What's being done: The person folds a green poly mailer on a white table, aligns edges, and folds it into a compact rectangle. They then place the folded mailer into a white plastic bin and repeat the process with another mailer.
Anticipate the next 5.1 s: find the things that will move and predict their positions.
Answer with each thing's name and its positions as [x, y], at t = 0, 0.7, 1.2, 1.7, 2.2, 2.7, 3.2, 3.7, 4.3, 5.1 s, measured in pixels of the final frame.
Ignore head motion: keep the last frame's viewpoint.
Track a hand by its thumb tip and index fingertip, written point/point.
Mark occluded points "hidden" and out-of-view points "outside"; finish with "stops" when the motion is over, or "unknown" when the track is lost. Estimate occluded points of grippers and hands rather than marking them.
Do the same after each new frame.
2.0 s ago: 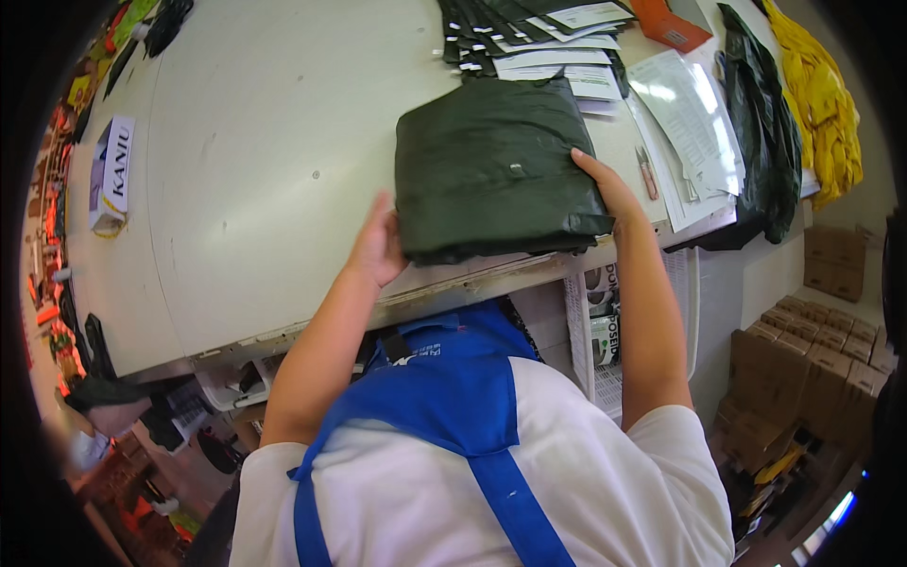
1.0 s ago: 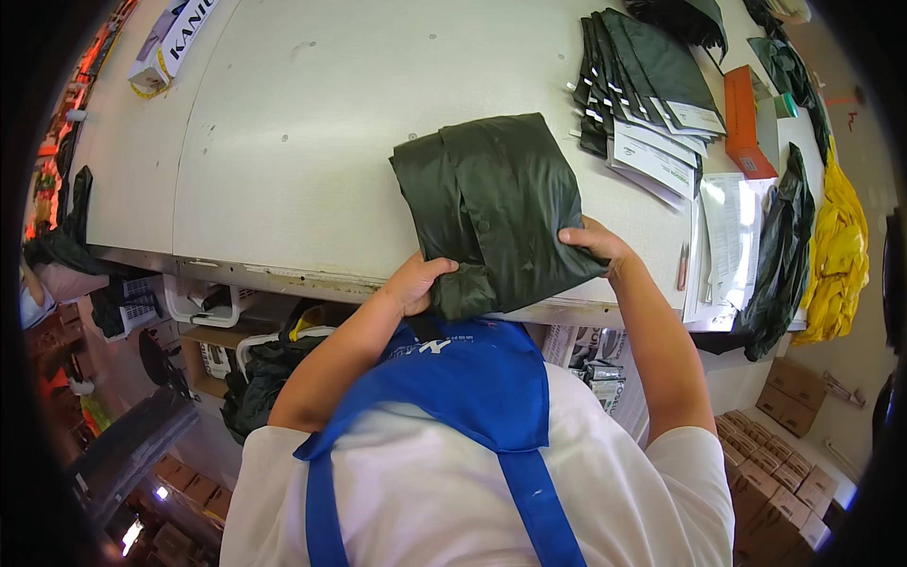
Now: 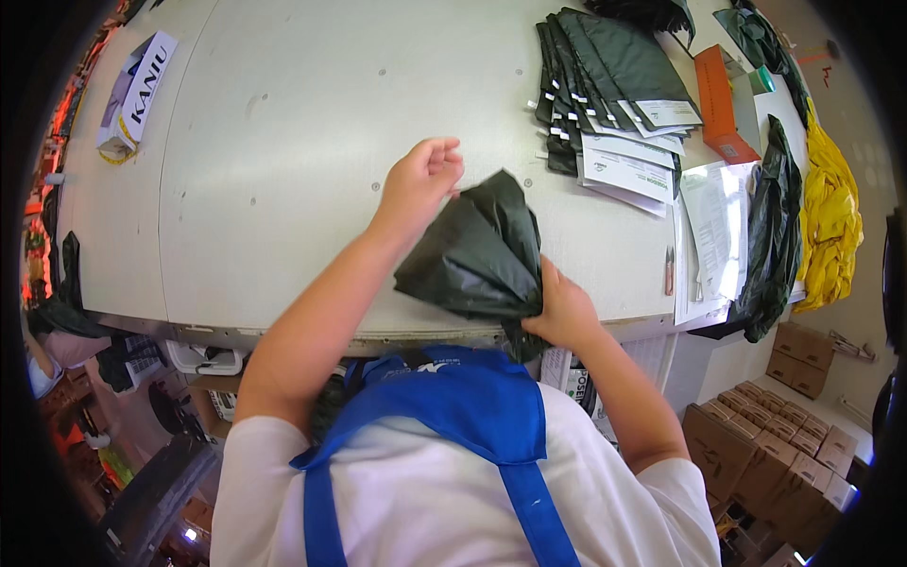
folded dark green raincoat: [482, 258] [545, 274] [478, 284] [463, 272] [491, 279] [495, 312] [475, 277] [486, 270] [473, 281] [480, 302]
green zip pouch with clear printed front: [635, 68] [486, 138] [390, 213] [386, 199] [402, 202] [405, 197] [475, 136] [476, 181] [466, 195] [460, 210]
left hand: [472, 180]/[469, 160] [414, 216]/[410, 222] [416, 288]/[417, 272] [379, 258]/[394, 233] [415, 285]/[412, 276] [455, 308]/[463, 297] [426, 267]/[416, 221] [421, 304]/[442, 261] [443, 290]/[418, 230] [442, 300]/[415, 251]
right hand: [527, 322]/[541, 258] [575, 344]/[595, 282] [538, 341]/[534, 273] [522, 317]/[530, 253] [521, 311]/[553, 255] [492, 298]/[528, 233] [486, 267]/[500, 219] [506, 228]/[514, 217] [489, 243]/[497, 246] [459, 233]/[464, 191]

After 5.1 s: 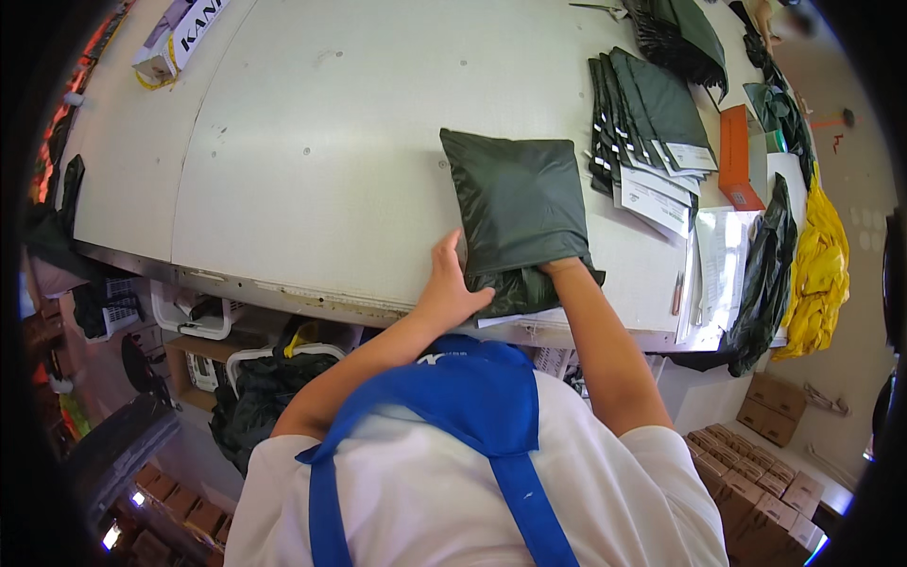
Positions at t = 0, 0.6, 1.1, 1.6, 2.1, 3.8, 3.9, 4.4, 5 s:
folded dark green raincoat: [519, 291] [533, 291] [494, 295] [508, 272] [475, 263] hidden hidden hidden hidden
green zip pouch with clear printed front: [519, 201] [517, 197] [505, 198] [499, 185] [494, 164] [472, 180] [471, 180] [470, 195] [483, 201]
left hand: [485, 283]/[471, 230] [523, 267]/[537, 234] [491, 270]/[468, 208] [470, 264]/[448, 197] [440, 231]/[434, 160] [486, 268]/[490, 263] [484, 270]/[488, 265] [477, 287]/[486, 276] [460, 291]/[477, 255]
right hand: [506, 224]/[515, 188] [509, 210]/[522, 173] [474, 200]/[482, 166] [551, 248]/[574, 202] [545, 245]/[552, 223] [474, 250]/[465, 223] [477, 252]/[468, 223] [453, 252]/[455, 205] [481, 284]/[479, 245]

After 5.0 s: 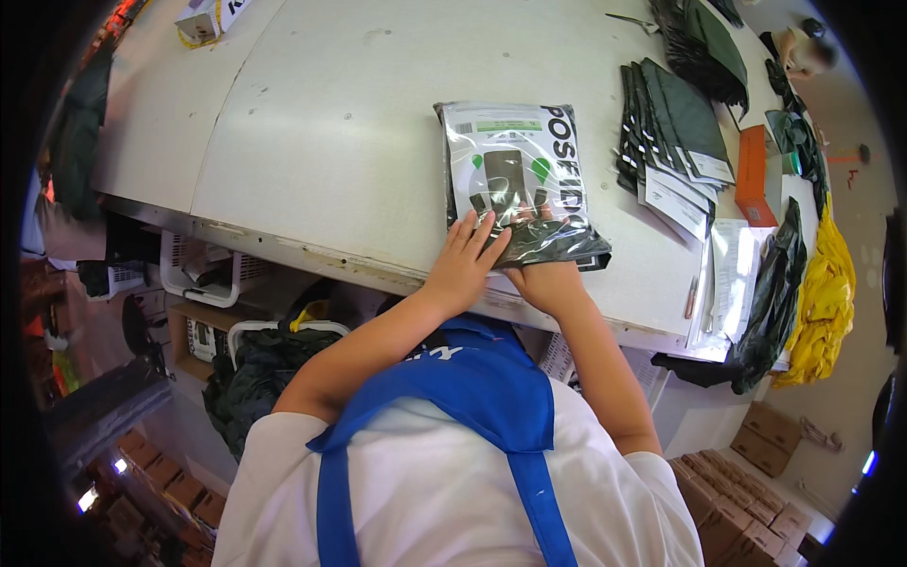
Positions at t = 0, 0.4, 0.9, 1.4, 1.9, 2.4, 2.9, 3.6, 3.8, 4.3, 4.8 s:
folded dark green raincoat: hidden hidden [547, 217] [498, 257] [523, 261] [534, 257] [520, 259] [507, 274] [501, 275] [492, 248] [517, 207]
green zip pouch with clear printed front: [517, 181] [519, 192] [607, 266] [546, 292] [566, 299] [574, 308] [568, 303] [564, 300] [553, 287] [543, 261] [562, 232]
left hand: [485, 267]/[507, 231] [506, 269]/[531, 249] [515, 241]/[532, 167] [513, 235]/[485, 222] [515, 228]/[518, 239] [509, 247]/[514, 241] [512, 198]/[514, 189] [523, 193]/[525, 186] [517, 205]/[516, 197] [463, 244]/[466, 240] [482, 236]/[479, 235]
right hand: [508, 261]/[509, 223] [598, 249]/[609, 233] [611, 189]/[634, 125] [525, 206]/[534, 196] [557, 226]/[551, 201] [573, 219]/[563, 201] [555, 234]/[559, 209] [539, 222]/[553, 215] [542, 210]/[561, 210] [526, 240]/[551, 213] [501, 262]/[501, 225]

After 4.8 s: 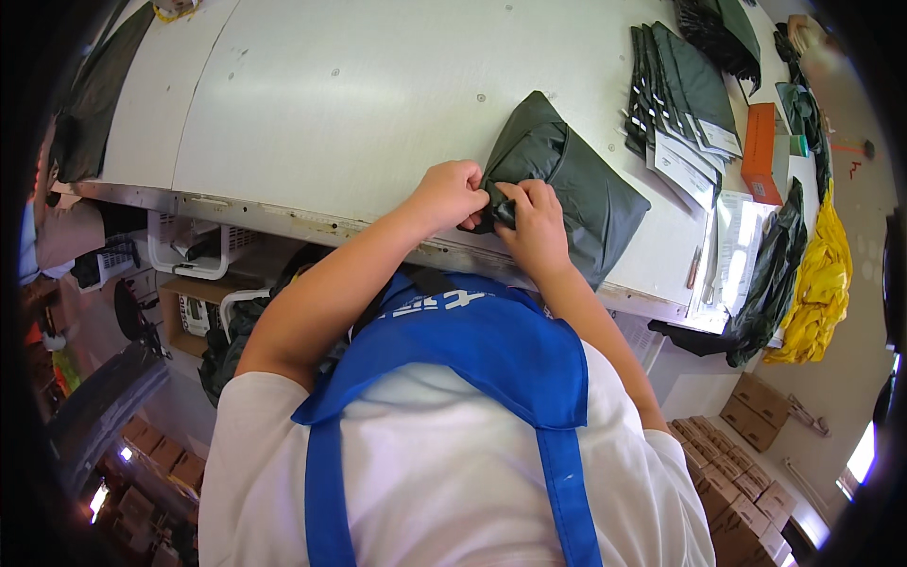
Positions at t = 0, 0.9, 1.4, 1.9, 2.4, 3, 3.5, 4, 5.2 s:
folded dark green raincoat: [522, 167] [500, 175] hidden hidden hidden hidden hidden hidden hidden
green zip pouch with clear printed front: [570, 196] [560, 185] [563, 185] [560, 194] [563, 197] [568, 195] [559, 183] [544, 192] [638, 393]
left hand: [484, 197]/[480, 196] [480, 197]/[470, 188] [514, 168]/[510, 163] [521, 176]/[518, 170] [517, 168]/[515, 164] [518, 168]/[518, 158] [498, 228]/[490, 225] [483, 245]/[472, 243] [623, 440]/[658, 407]
right hand: [504, 225]/[504, 186] [490, 205]/[513, 144] [495, 220]/[497, 162] [507, 203]/[526, 158] [497, 252]/[495, 247] [516, 217]/[519, 211] [512, 207]/[518, 206] [526, 136]/[535, 137] [651, 438]/[664, 421]

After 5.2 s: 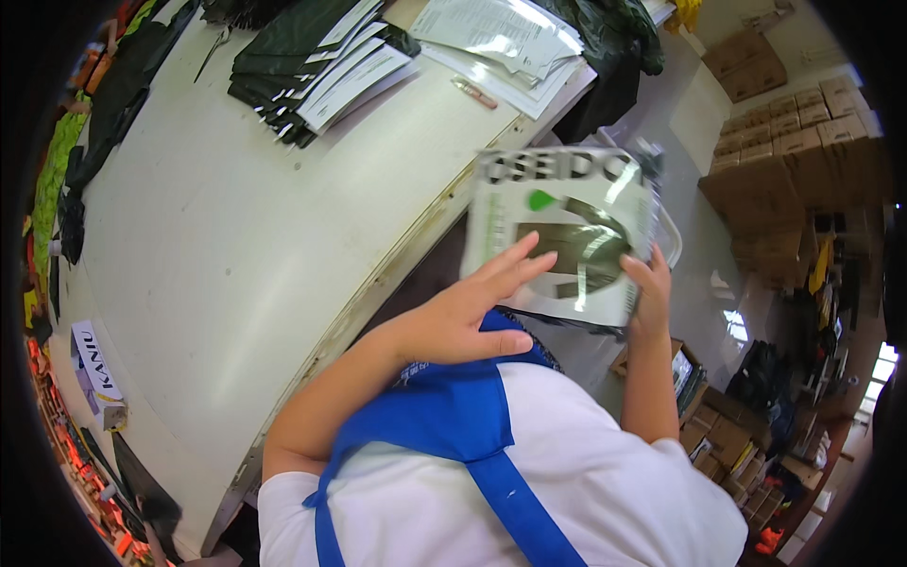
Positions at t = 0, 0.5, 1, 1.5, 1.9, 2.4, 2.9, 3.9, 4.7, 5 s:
green zip pouch with clear printed front: [564, 238] [583, 241] hidden hidden hidden hidden hidden hidden hidden hidden
dark green hooded raincoat with mesh lining: hidden hidden [396, 477] [395, 492] outside [183, 555] hidden [162, 291] [157, 298] [150, 321]
left hand: [522, 345]/[542, 255] [443, 338]/[430, 312] [406, 429]/[392, 447] [431, 477]/[423, 475] [392, 518]/[381, 503] [301, 529]/[288, 500] unknown
right hand: [622, 258]/[623, 220] [620, 214]/[627, 214] [448, 315]/[442, 305] [386, 424]/[382, 414] [312, 538]/[306, 535] unknown

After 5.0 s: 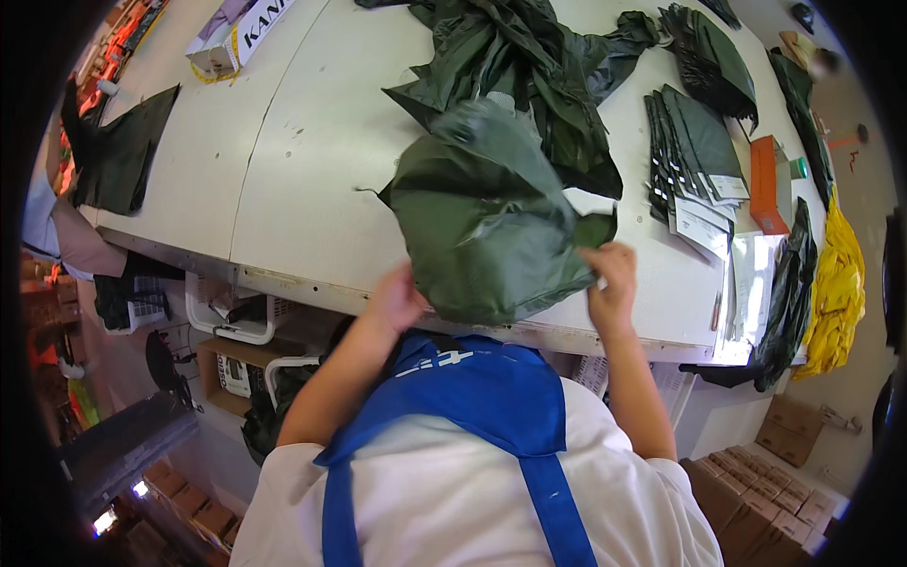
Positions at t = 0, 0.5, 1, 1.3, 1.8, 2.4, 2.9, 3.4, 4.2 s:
dark green hooded raincoat with mesh lining: [503, 135] [484, 180] [472, 178] [509, 190] [523, 190] [508, 191] stops
left hand: [407, 245]/[430, 236] [498, 232]/[499, 185] [484, 260]/[486, 219] [430, 321]/[426, 299] [403, 254]/[402, 249] [368, 213]/[367, 204] [462, 285]/[482, 253] [478, 286]/[489, 266] [451, 231]/[459, 216]
right hand: [593, 273]/[581, 251] [544, 202]/[520, 183] [549, 311]/[549, 276] [616, 316]/[615, 297] [619, 289]/[643, 267] [460, 356]/[458, 334] [492, 311]/[525, 288] [497, 286]/[494, 262] [516, 268]/[529, 274]

